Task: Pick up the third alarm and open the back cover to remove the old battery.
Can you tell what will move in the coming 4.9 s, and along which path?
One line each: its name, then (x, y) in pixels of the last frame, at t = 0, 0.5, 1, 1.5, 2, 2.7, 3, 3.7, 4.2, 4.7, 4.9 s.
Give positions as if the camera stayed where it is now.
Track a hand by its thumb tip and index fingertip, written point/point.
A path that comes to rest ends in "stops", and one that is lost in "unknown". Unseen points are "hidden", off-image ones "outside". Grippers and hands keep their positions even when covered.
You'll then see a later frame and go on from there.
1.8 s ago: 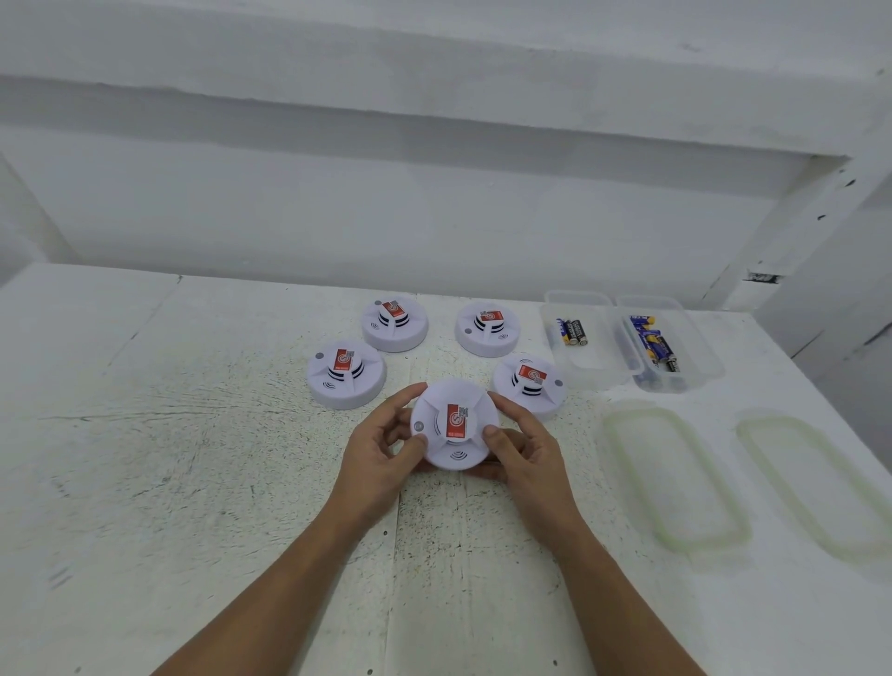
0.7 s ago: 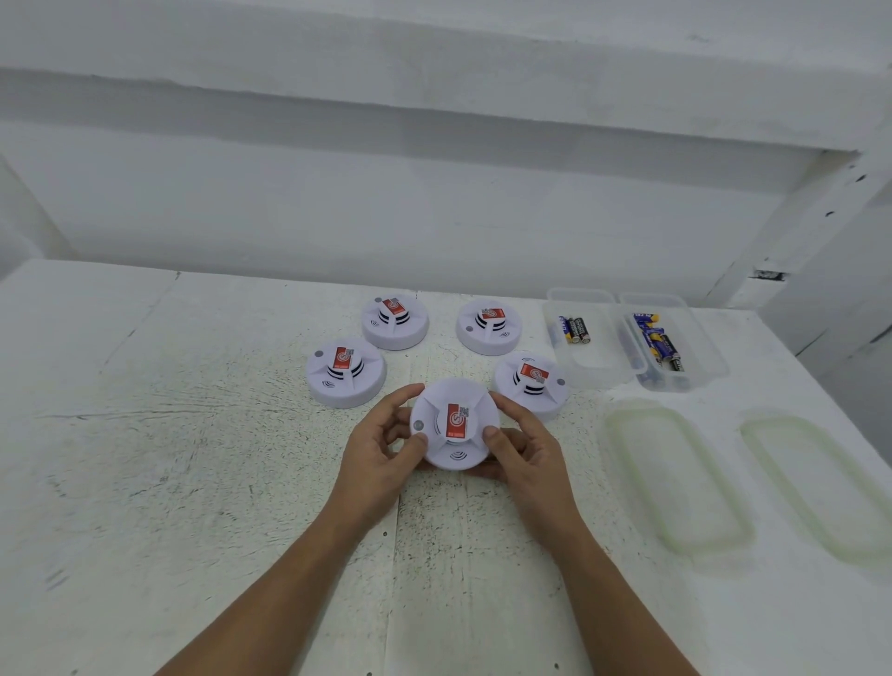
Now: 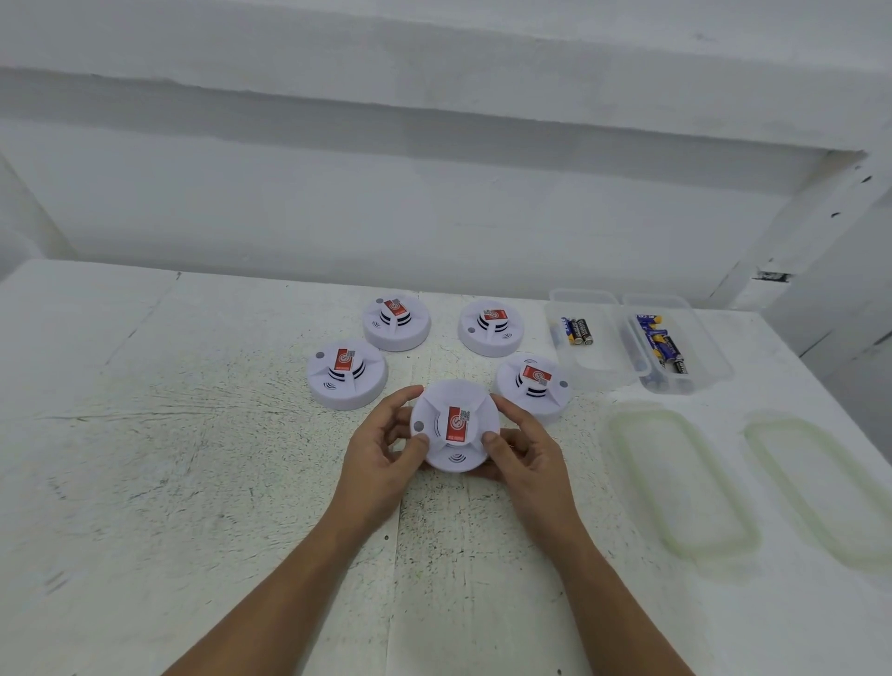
white round smoke alarm: (454, 425) (448, 412) (444, 373) stops
white round smoke alarm: (346, 374) (346, 374) (346, 374) (346, 374) (346, 374) (340, 384) (387, 424) (486, 468) stops
left hand: (426, 434)/(425, 392) (417, 415)/(416, 392) (434, 396)/(433, 375) (432, 398)/(429, 369) (312, 394)/(312, 396) (314, 397)/(299, 362) (358, 446)/(362, 387) (473, 497)/(467, 422) (473, 505)/(467, 425) (522, 541)/(476, 414) (520, 526)/(478, 421)
right hand: (485, 435)/(488, 398) (446, 446)/(477, 385) (435, 398)/(471, 357) (446, 405)/(460, 368) (369, 409)/(381, 378) (362, 394)/(382, 368) (428, 405)/(414, 403) (507, 487)/(500, 456) (497, 490)/(496, 463) (495, 489)/(480, 459) (508, 515)/(506, 497)

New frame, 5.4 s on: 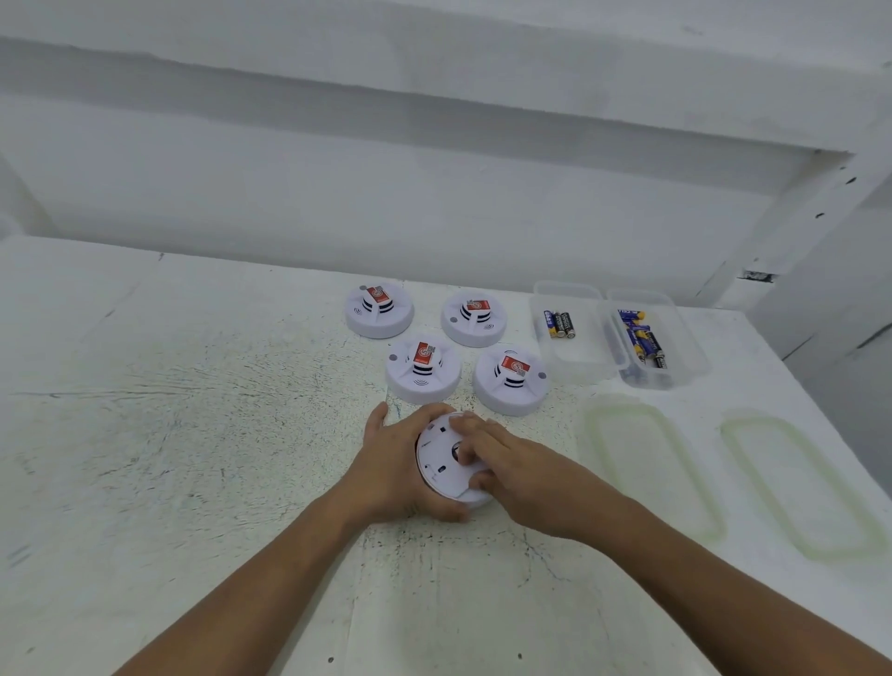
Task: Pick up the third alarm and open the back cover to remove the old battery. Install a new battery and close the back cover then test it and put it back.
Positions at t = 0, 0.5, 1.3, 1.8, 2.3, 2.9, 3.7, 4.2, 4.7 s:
white plastic back cover plate: (454, 454) (456, 459) (548, 443) (540, 440) (562, 453) stops
right hand: (472, 465)/(451, 425) (469, 477)/(459, 455) (540, 462)/(545, 422) (535, 447)/(542, 449) (449, 433)/(445, 439) (449, 441)/(456, 431) (590, 312)/(579, 313) (587, 319)/(578, 328) (554, 346)/(547, 347)

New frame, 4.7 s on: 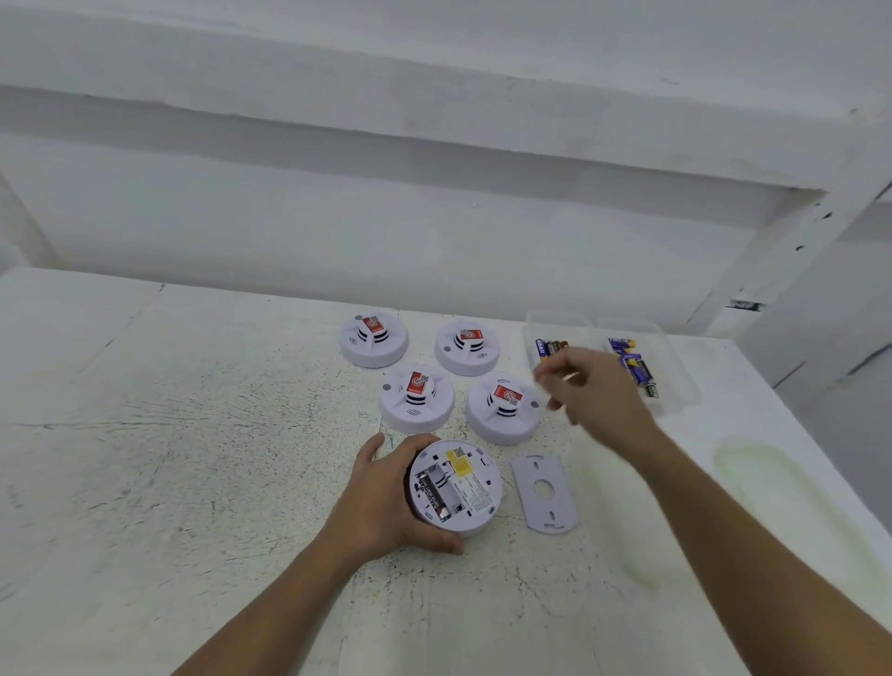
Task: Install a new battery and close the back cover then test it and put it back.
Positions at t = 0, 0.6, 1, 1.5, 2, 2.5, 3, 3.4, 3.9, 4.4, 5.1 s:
black and silver battery: (433, 496) (435, 497) (435, 496) (437, 496) (454, 489) (567, 355) (554, 366) (545, 374) stops
black and silver battery: hidden hidden hidden hidden hidden hidden hidden hidden hidden (642, 385) (471, 454)
left hand: (472, 557)/(453, 452) (462, 557)/(447, 437) (452, 565)/(447, 442) (452, 561)/(447, 445) (456, 562)/(448, 446) (459, 565)/(449, 447) (463, 560)/(449, 442) stops
right hand: (545, 377)/(537, 378) (444, 507)/(427, 502) (471, 507)/(448, 505) (465, 519)/(455, 504) (470, 487)/(455, 490) (578, 351)/(571, 351) (562, 373)/(564, 359) (577, 357)/(570, 360) (652, 379)/(656, 367) (650, 375)/(652, 365) (478, 445)/(480, 434)

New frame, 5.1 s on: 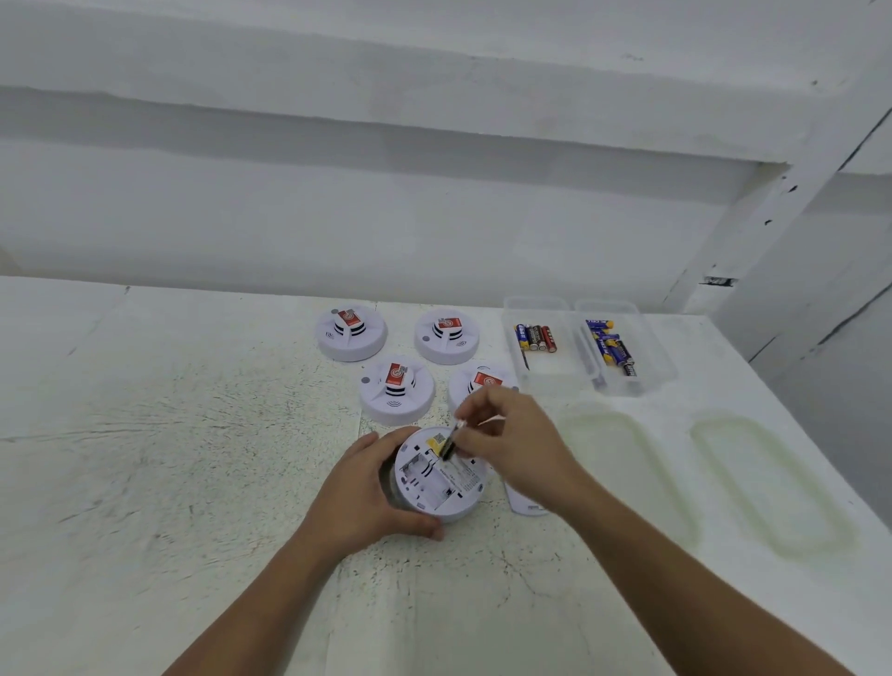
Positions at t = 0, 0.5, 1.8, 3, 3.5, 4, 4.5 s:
black and silver battery: (450, 442) (427, 486) stops
blue and yellow battery: hidden hidden hidden hidden hidden (603, 307) (431, 447)
left hand: (447, 545)/(438, 440) (444, 545)/(434, 436) (429, 526)/(418, 422) (435, 529)/(426, 429) (437, 529)/(424, 428) (434, 531)/(429, 432) (443, 534)/(435, 427)
right hand: (457, 433)/(459, 421) (430, 497)/(429, 478) (442, 505)/(419, 489) (622, 356)/(606, 354) (620, 357)/(602, 368) (606, 312)/(602, 299) (434, 456)/(425, 430)

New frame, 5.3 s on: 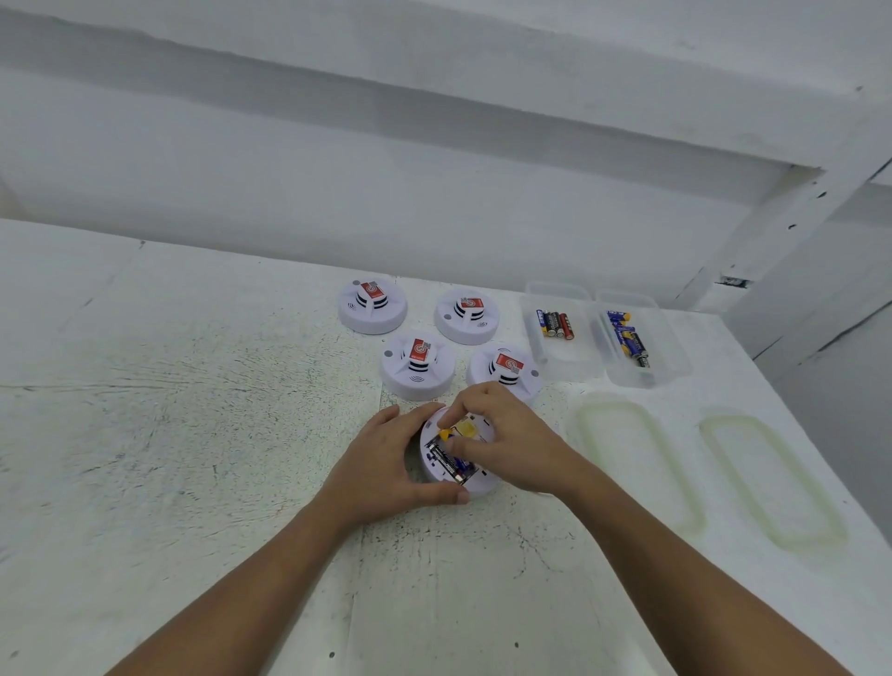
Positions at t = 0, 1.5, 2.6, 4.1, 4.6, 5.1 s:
white plastic back cover plate: (559, 449) (559, 449) (542, 455) (475, 450) (468, 453) (466, 454)
blue and yellow battery: (457, 452) (456, 458) (459, 456) (465, 476) hidden hidden
left hand: (477, 493)/(460, 407) (476, 493)/(462, 410) (472, 498)/(460, 416) (464, 512)/(457, 410) stops
right hand: (442, 441)/(437, 425) (439, 437)/(449, 406) (536, 429)/(544, 429) (486, 460)/(470, 445) (491, 455)/(473, 452) (493, 459)/(473, 457)

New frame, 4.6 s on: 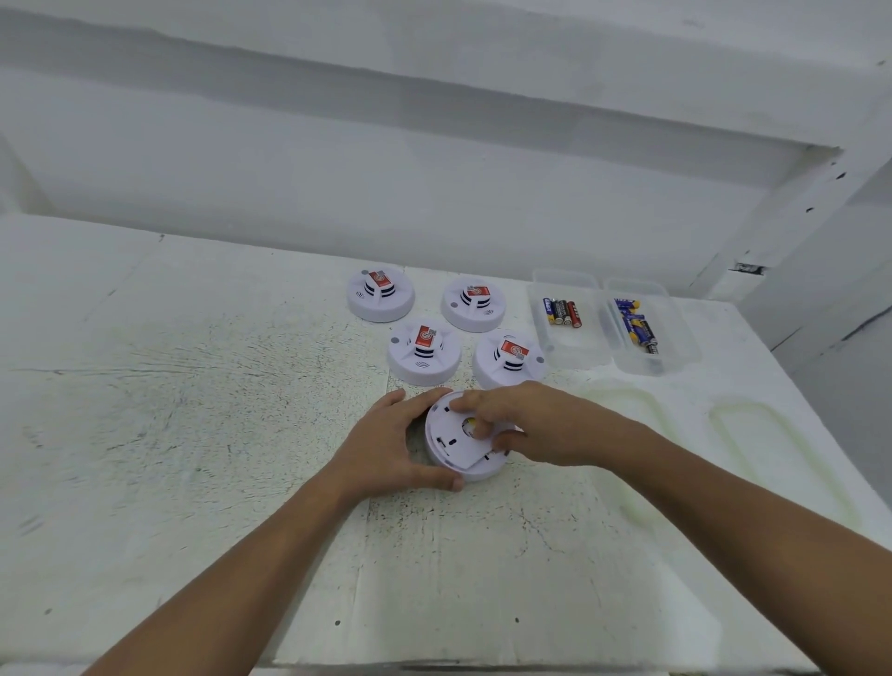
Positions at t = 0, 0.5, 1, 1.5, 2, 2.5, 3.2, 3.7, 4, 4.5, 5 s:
white round smoke alarm: (467, 435) (466, 435) (467, 435) (465, 434) (464, 433) (470, 434) (469, 404) (466, 410) stops
left hand: (465, 488)/(455, 384) (466, 489)/(457, 383) (466, 487)/(452, 382) (463, 486)/(451, 380) (464, 491)/(458, 386) (467, 478)/(461, 389) (434, 411)/(448, 403) (432, 416)/(434, 425) stops
right hand: (494, 437)/(476, 435) (495, 441)/(476, 439) (481, 447)/(478, 440) (470, 455)/(441, 401) (466, 454)/(444, 403) (493, 459)/(463, 422) (499, 396)/(481, 387) (496, 402)/(477, 391) (496, 407)/(476, 396) stops

